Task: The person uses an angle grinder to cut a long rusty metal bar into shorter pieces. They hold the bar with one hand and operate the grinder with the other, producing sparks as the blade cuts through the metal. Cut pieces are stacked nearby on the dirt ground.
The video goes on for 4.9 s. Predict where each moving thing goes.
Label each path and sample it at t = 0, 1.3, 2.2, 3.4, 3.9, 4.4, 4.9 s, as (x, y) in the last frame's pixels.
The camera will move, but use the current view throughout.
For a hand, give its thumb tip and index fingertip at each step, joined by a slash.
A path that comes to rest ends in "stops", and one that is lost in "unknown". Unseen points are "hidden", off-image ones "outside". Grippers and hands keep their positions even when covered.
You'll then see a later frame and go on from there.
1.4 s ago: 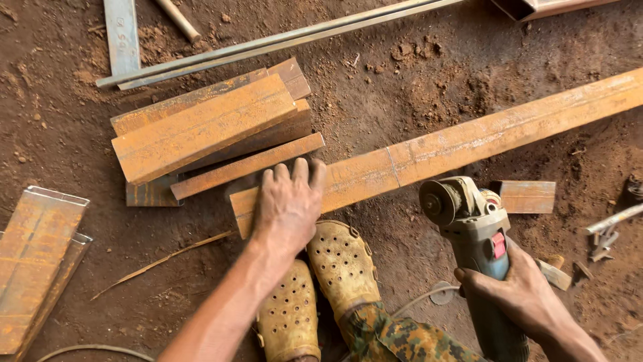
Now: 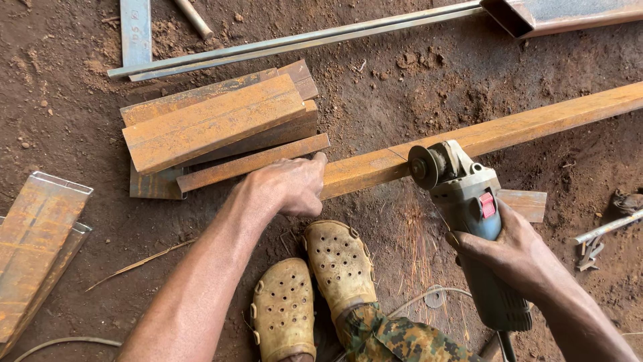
angle grinder: (476, 229) (469, 242) (468, 239) (467, 241) (466, 245) (484, 265) (481, 255)
long rusty metal bar: (482, 138) (481, 136) (481, 135) (479, 137) (481, 137) (480, 159) (467, 158)
left hand: (303, 203)/(308, 166) (302, 202)/(307, 162) (303, 201)/(308, 166) (302, 204)/(309, 156) (303, 203)/(308, 159) (308, 196)/(328, 168) (320, 235)/(327, 208)
right hand: (455, 238)/(471, 223) (448, 252)/(466, 229) (444, 249)/(464, 228) (442, 249)/(468, 225) (445, 254)/(466, 229) (469, 276)/(474, 268) (467, 279)/(470, 257)

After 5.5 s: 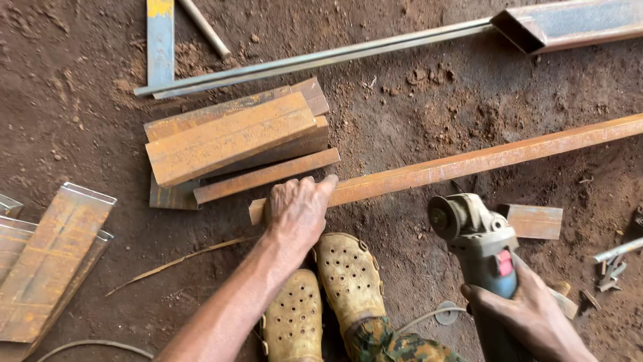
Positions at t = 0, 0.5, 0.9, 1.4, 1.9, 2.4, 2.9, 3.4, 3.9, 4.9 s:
angle grinder: (489, 271) (468, 264) (470, 261) (470, 263) (468, 260) (473, 256) (471, 259) (471, 261) (471, 259) (472, 254)
left hand: (305, 189)/(322, 187) (313, 189)/(314, 195) (311, 190)/(312, 198) (310, 191)/(310, 202) (311, 188)/(311, 202) (314, 196)/(313, 199) (313, 197)/(314, 197) (312, 205)/(316, 195) (312, 203)/(316, 193) (314, 204)/(323, 182)
right hand: (473, 291)/(484, 266) (443, 270)/(466, 239) (443, 266)/(467, 244) (449, 269)/(476, 238) (445, 269)/(472, 243) (453, 264)/(473, 237) (448, 265)/(470, 242) (452, 270)/(473, 243) (448, 266)/(471, 242) (449, 261)/(472, 238)

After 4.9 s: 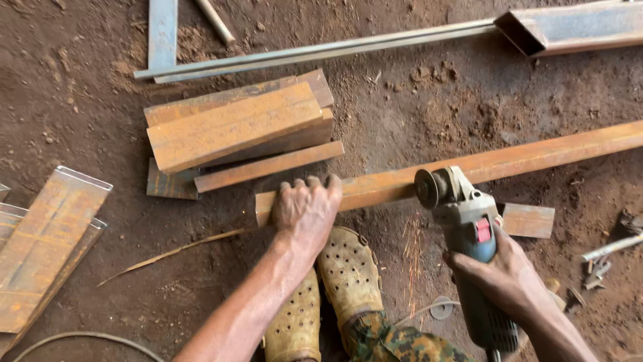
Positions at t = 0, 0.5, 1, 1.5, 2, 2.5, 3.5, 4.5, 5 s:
angle grinder: (472, 248) (472, 251) (478, 272) (456, 277) (454, 275) (453, 269) (453, 254) stops
left hand: (318, 195)/(327, 174) (320, 194)/(329, 172) (319, 207)/(329, 183) (313, 216)/(326, 187) stops
right hand: (451, 255)/(472, 233) (452, 259)/(473, 236) (458, 281)/(472, 262) (441, 284)/(456, 259) (436, 280)/(451, 259) (435, 273)/(453, 257) (434, 259)/(455, 245) stops

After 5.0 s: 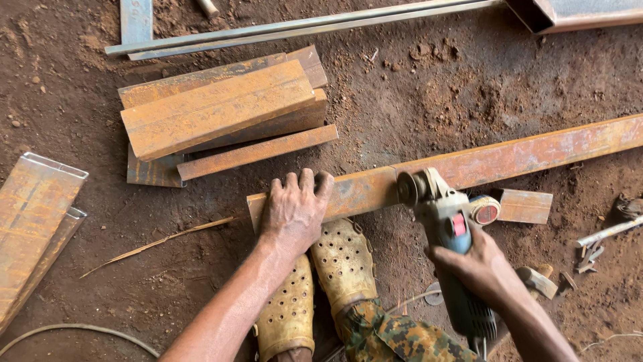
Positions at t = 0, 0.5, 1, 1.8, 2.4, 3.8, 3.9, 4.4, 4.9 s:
angle grinder: (451, 243) (451, 222) (452, 256) (451, 258) (451, 259) (450, 249) (450, 247) (449, 242) (449, 241)
right hand: (433, 249)/(453, 234) (434, 230)/(452, 217) (435, 262)/(452, 245) (435, 264)/(452, 242) (436, 266)/(453, 247) (433, 256)/(453, 237) (433, 254)/(454, 238) (430, 249)/(451, 230) (430, 248)/(452, 231)

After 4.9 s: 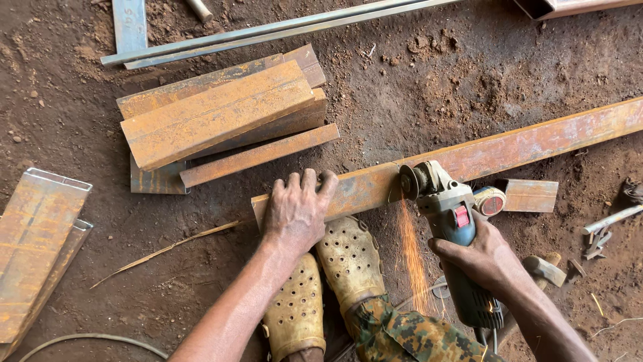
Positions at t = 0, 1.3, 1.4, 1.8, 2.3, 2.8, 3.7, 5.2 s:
angle grinder: (455, 235) (457, 231) (455, 229) (486, 248) (609, 294) (625, 266) (535, 248) (477, 218)
long rusty metal bar: (486, 156) (483, 156) (480, 155) (518, 149) (636, 125) outside (459, 188) (419, 197)
short rusty metal tube piece: hidden hidden hidden (305, 207) (481, 175) (480, 166) (349, 214) (343, 215)
left hand: (309, 206)/(325, 175) (305, 198)/(324, 170) (304, 199)/(323, 172) (285, 224)/(292, 179) (461, 200)/(482, 150) (461, 188)/(503, 132) (338, 207)/(351, 184) (347, 209)/(345, 193)
right hand: (436, 244)/(457, 225) (436, 239)/(454, 221) (435, 237)/(454, 218) (501, 233)/(467, 237) outside/(576, 272) outside/(605, 243) (590, 245)/(518, 219) (499, 210)/(448, 206)

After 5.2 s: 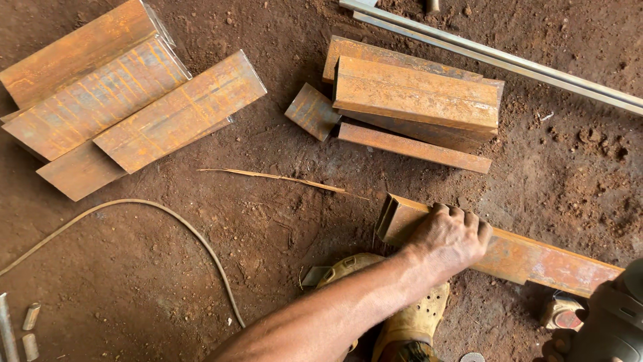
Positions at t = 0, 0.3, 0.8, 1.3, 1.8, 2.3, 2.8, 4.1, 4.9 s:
angle grinder: (613, 322) (618, 324) outside outside outside outside outside (598, 323) (616, 357)
long rusty metal bar: (563, 269) (565, 269) outside outside outside outside outside outside outside
short rusty metal tube piece: (457, 241) (458, 241) (466, 241) (476, 246) (485, 248) (477, 244) (473, 243) (464, 225) (472, 232)
left hand: (464, 239)/(472, 224) (482, 244)/(470, 222) (462, 260)/(496, 222) (479, 276)/(497, 236) (485, 278)/(507, 231) (479, 277)/(501, 225) (477, 275)/(496, 231) (478, 228)/(486, 208) (480, 270)/(507, 216)
right hand: outside/(578, 294) outside/(577, 295) outside/(623, 359) outside outside/(546, 343) outside/(548, 341) (547, 360)/(548, 335) (597, 314)/(597, 319) (622, 355)/(591, 343)

